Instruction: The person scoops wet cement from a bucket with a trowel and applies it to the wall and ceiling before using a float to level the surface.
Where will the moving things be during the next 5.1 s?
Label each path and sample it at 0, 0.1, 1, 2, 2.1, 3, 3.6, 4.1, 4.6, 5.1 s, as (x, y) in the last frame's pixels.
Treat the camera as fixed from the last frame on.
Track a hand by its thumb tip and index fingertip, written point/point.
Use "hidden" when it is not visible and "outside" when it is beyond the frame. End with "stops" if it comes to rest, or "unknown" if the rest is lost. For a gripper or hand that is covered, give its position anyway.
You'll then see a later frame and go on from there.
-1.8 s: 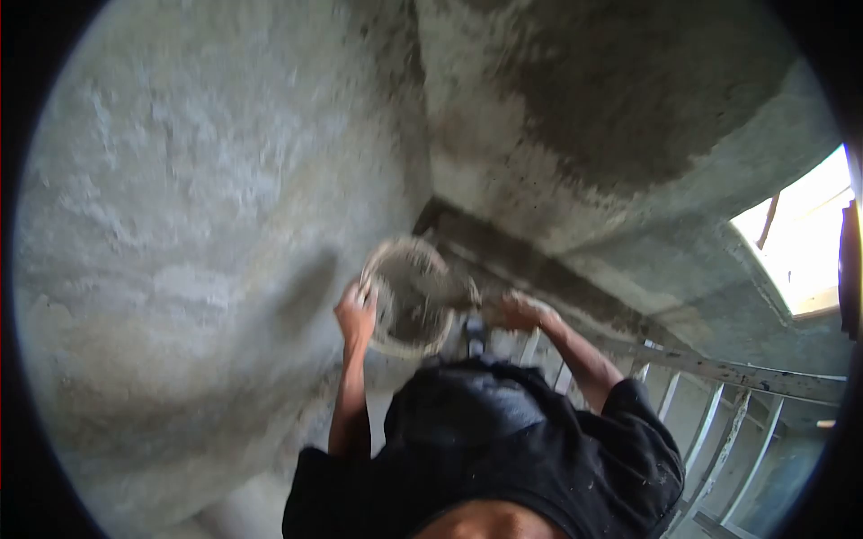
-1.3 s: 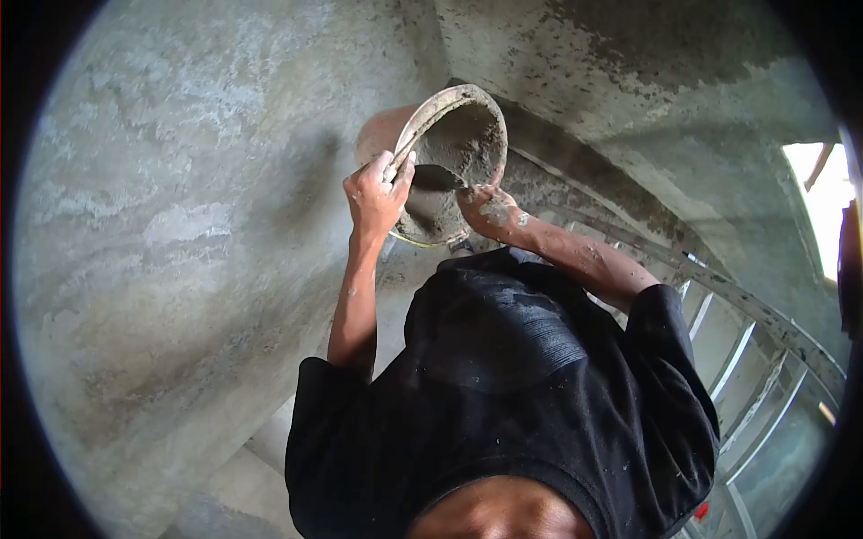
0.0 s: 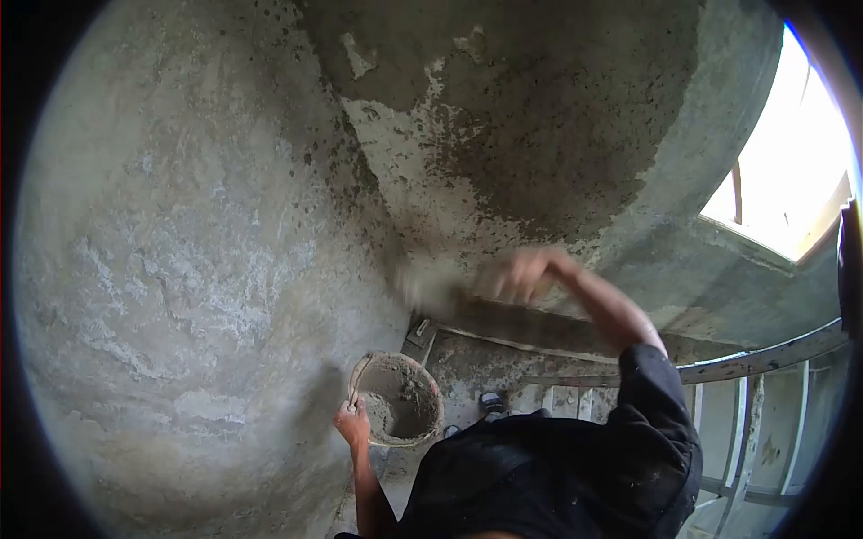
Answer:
cement-coated red bucket: (396, 400) (396, 402) (421, 379) (412, 364) (408, 373) (426, 382) (434, 372) (424, 346) (415, 378) (415, 392)
pointed trowel with wooden handle: (445, 290) (500, 158) (449, 360) (452, 378) (465, 379) (471, 375) (433, 383) (425, 374) (480, 379) (532, 256)
left hand: (360, 399)/(354, 403) (360, 401)/(355, 404) (400, 372)/(388, 382) (371, 358)/(366, 364) (373, 364)/(368, 372) (395, 375)/(386, 378) (412, 377)/(400, 387) (370, 358)/(363, 375) (381, 368)/(377, 374) (375, 386)/(372, 392)
right hand: (503, 271)/(486, 276) (550, 181)/(528, 186) (476, 387)/(472, 375) (491, 385)/(486, 373) (503, 380)/(492, 369) (502, 397)/(495, 381) (454, 411)/(450, 402) (476, 391)/(457, 393) (516, 377)/(502, 364) (570, 289)/(560, 272)

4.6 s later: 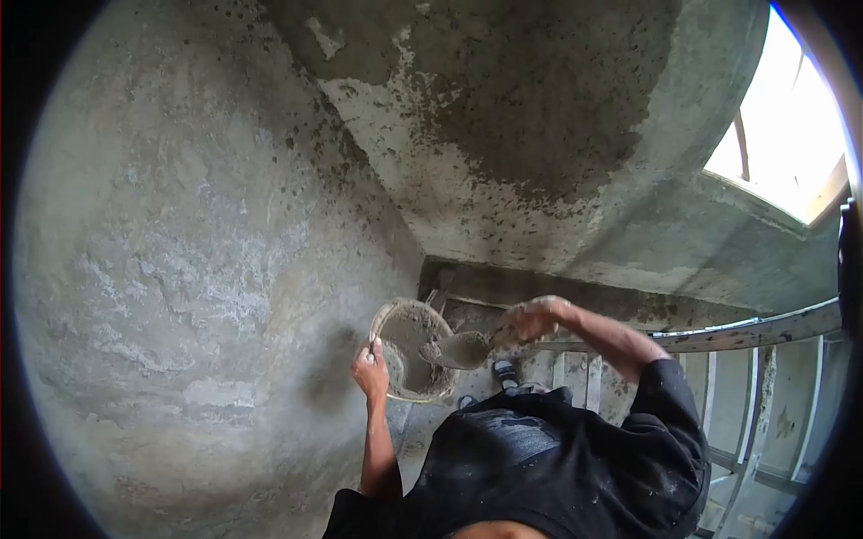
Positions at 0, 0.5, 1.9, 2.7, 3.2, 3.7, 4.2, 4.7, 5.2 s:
cement-coated red bucket: (411, 350) (412, 364) (403, 366) (391, 271) (397, 247) (401, 245) stops
pointed trowel with wooden handle: (475, 348) (517, 217) (415, 374) (416, 257) (407, 234) (407, 263) (420, 260) (419, 223) (421, 228)
left hand: (376, 342)/(374, 348) (372, 360)/(370, 367) (381, 362)/(379, 378) (356, 281)/(350, 290) (351, 251)/(345, 263) (354, 249)/(347, 260) (358, 247)/(351, 257) (354, 244)/(348, 252) (361, 242)/(355, 254)
right hand: (510, 345)/(497, 332) (560, 250)/(549, 232) (475, 376)/(478, 363) (445, 285)/(436, 264) (440, 277)/(425, 253) (446, 289)/(432, 264) (460, 288)/(441, 268) (453, 262)/(442, 234) (454, 267)/(442, 241)

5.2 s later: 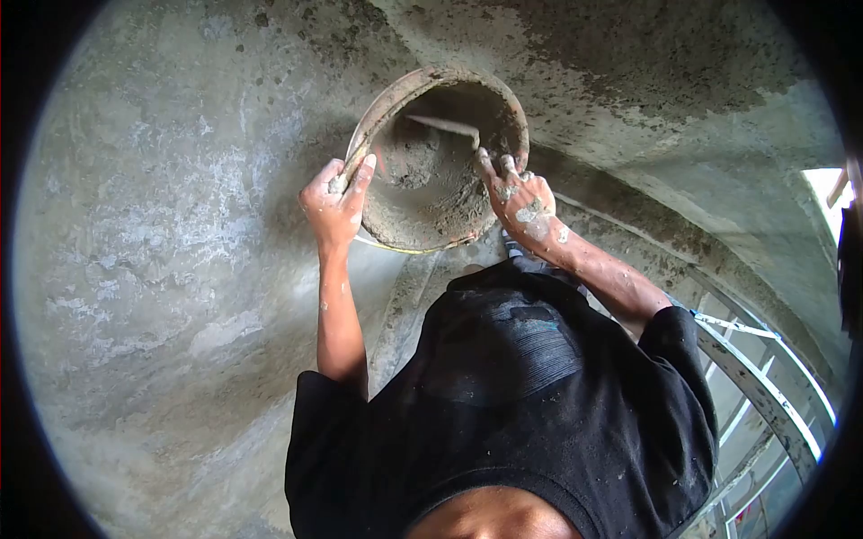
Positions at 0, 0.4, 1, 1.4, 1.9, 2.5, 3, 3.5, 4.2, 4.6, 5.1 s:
cement-coated red bucket: (437, 158) (432, 159) (438, 144) (446, 143) (457, 142) (481, 165) (431, 173) (386, 283) (399, 337) (393, 327) (404, 289)
pointed trowel with wooden handle: (460, 129) (463, 115) (465, 145) (467, 158) (474, 163) (476, 189) (420, 202) (442, 276) (440, 293) (510, 105) (456, 253)
left hand: (368, 161)/(360, 177) (380, 162)/(367, 176) (382, 156)/(370, 175) (401, 155)/(384, 172) (409, 152)/(393, 166) (454, 171)/(431, 180) (360, 187)/(349, 204) (351, 283)/(356, 294) (365, 340)/(367, 343) (367, 326)/(364, 327) (370, 297)/(366, 306)
right hand: (502, 191)/(489, 153) (503, 177)/(489, 139) (497, 206)/(491, 168) (498, 216)/(492, 187) (513, 219)/(501, 186) (498, 228)/(502, 205) (466, 240)/(462, 200) (480, 311)/(489, 285) (473, 273)/(467, 275) (574, 143)/(560, 133) (490, 283)/(479, 256)

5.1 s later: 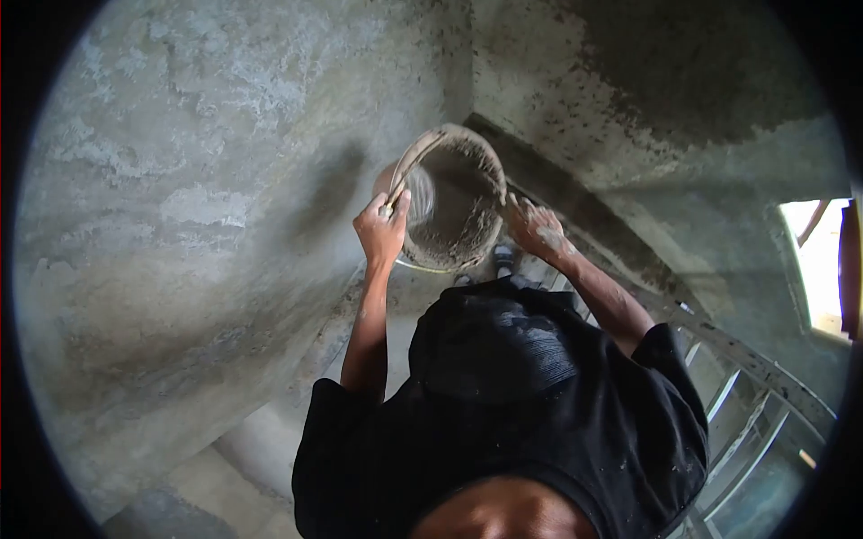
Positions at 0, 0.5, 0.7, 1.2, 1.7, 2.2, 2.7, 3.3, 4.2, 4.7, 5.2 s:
cement-coated red bucket: (444, 197) (463, 177) (462, 170) (479, 175) (510, 190) (517, 154) (515, 117) (414, 234) (467, 222) (483, 204) (484, 178)
pointed trowel with wooden handle: (488, 189) (462, 187) (529, 151) (484, 213) (516, 191) (503, 155) (483, 150) (511, 236) (483, 226) (497, 200) (494, 209)
left hand: (405, 195)/(394, 208) (422, 193)/(403, 209) (423, 182)/(410, 195) (475, 196)/(458, 214) (477, 209)/(459, 219) (465, 178)/(420, 204) (432, 108)/(411, 122) (389, 230)/(382, 239) (444, 232)/(432, 229) (467, 216)/(459, 215) (468, 190)/(463, 186)
right hand: (514, 226)/(510, 197) (491, 217)/(490, 211) (546, 211)/(547, 179) (501, 254)/(502, 242) (528, 234)/(528, 217) (526, 197)/(521, 177) (540, 193)/(507, 181) (548, 234)/(540, 231) (498, 255)/(506, 246) (531, 234)/(533, 221) (509, 226)/(510, 212)

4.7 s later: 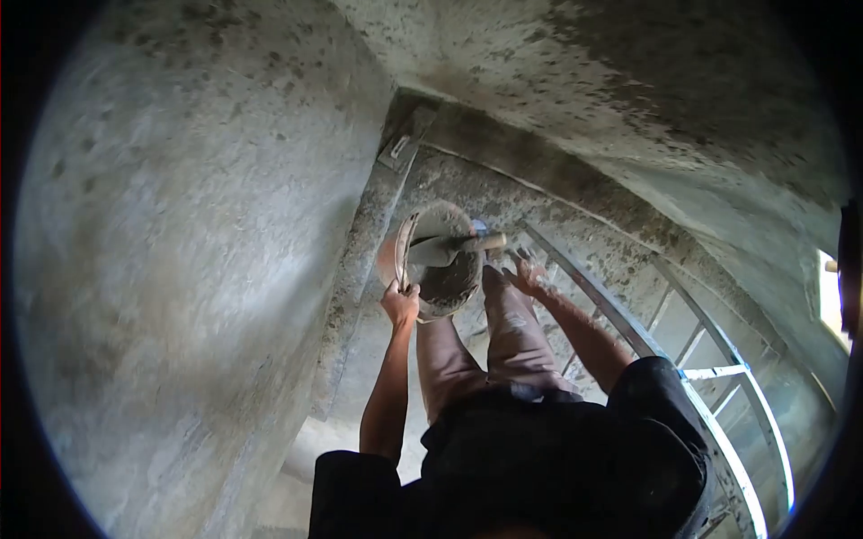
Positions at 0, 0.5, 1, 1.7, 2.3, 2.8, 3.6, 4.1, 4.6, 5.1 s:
cement-coated red bucket: (433, 260) (428, 209) (424, 203) (389, 219) (381, 231) (368, 266) (345, 321) (330, 328) (343, 307) (354, 291)
pointed trowel with wooden handle: (450, 248) (453, 227) (555, 187) (444, 125) (460, 138) (509, 240) (763, 479) (277, 76) (449, 340) (465, 315)
left hand: (416, 286)/(406, 284) (410, 238)/(403, 233) (405, 227)/(400, 226) (370, 249)/(365, 247) (355, 268)/(352, 269) (335, 293)/(329, 290) (305, 346)/(302, 336) (297, 346)/(291, 338) (312, 325)/(304, 318) (319, 308)/(313, 297)
right hand: (502, 276)/(503, 255) (476, 246)/(473, 225) (542, 188)/(538, 200) (428, 129)/(433, 137) (437, 148)/(438, 149) (486, 283)/(482, 276) (743, 533)/(752, 503) (199, 208)/(212, 187) (419, 377)/(441, 367) (439, 356)/(459, 355)

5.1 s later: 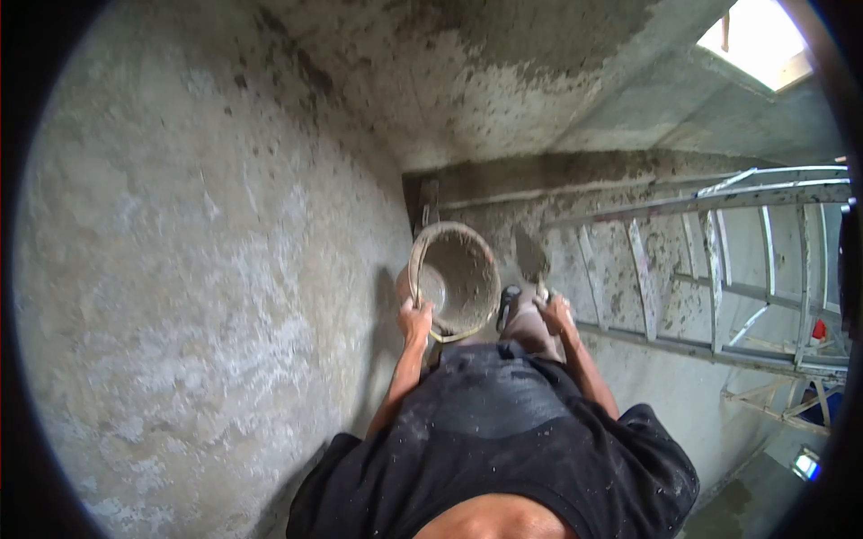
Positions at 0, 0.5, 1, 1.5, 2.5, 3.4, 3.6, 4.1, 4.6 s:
cement-coated red bucket: (450, 280) (477, 229) (461, 259) (448, 269) (432, 197) stops
pointed trowel with wooden handle: (535, 265) (478, 245) (469, 251) (449, 256) (442, 191) (446, 198) (441, 194) (444, 207) (437, 228)
rectangular plastering float: (429, 205) (429, 205) (429, 205) (432, 205) (554, 246) (553, 242) (557, 242) (550, 228) (578, 130)
left hand: (431, 302)/(422, 301) (455, 260)/(448, 263) (458, 289)/(458, 295) (444, 296)/(442, 298) (429, 223)/(426, 221) (453, 190)/(449, 200) (443, 191)/(439, 203) (452, 198)/(454, 202) (432, 232)/(436, 240)
right hand: (534, 298)/(549, 296) (504, 260)/(511, 254) (483, 205)/(488, 211) (429, 212)/(436, 207) (553, 252)/(568, 254) (557, 247)/(567, 243) (559, 246)/(567, 246) (556, 232)/(563, 235) (578, 136)/(570, 141)

